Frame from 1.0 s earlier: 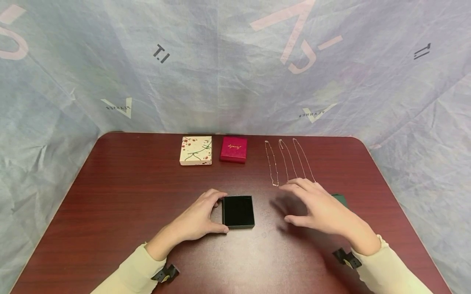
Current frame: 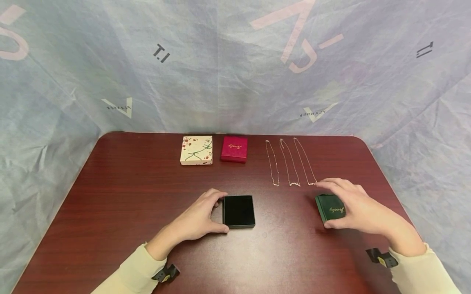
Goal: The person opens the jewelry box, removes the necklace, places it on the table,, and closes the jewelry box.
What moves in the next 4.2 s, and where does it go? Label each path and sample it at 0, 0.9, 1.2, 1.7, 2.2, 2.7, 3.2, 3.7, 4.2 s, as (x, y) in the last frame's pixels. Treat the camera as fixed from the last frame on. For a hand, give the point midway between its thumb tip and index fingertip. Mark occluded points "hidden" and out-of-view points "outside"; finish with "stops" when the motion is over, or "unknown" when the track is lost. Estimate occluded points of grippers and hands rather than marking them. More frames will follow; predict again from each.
green jewelry box lid with gold lettering: (333, 210) (335, 210) (335, 210) (332, 209) (317, 202) (300, 194) (285, 193) (267, 196) (250, 206)
right hand: (321, 205) (335, 212) (335, 213) (331, 211) (316, 204) (298, 198) (281, 196) (263, 198) (249, 207)

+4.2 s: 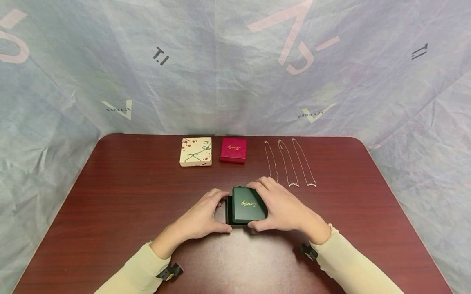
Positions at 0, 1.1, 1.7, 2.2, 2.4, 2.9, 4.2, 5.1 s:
green jewelry box lid with gold lettering: (249, 205) (242, 209) stops

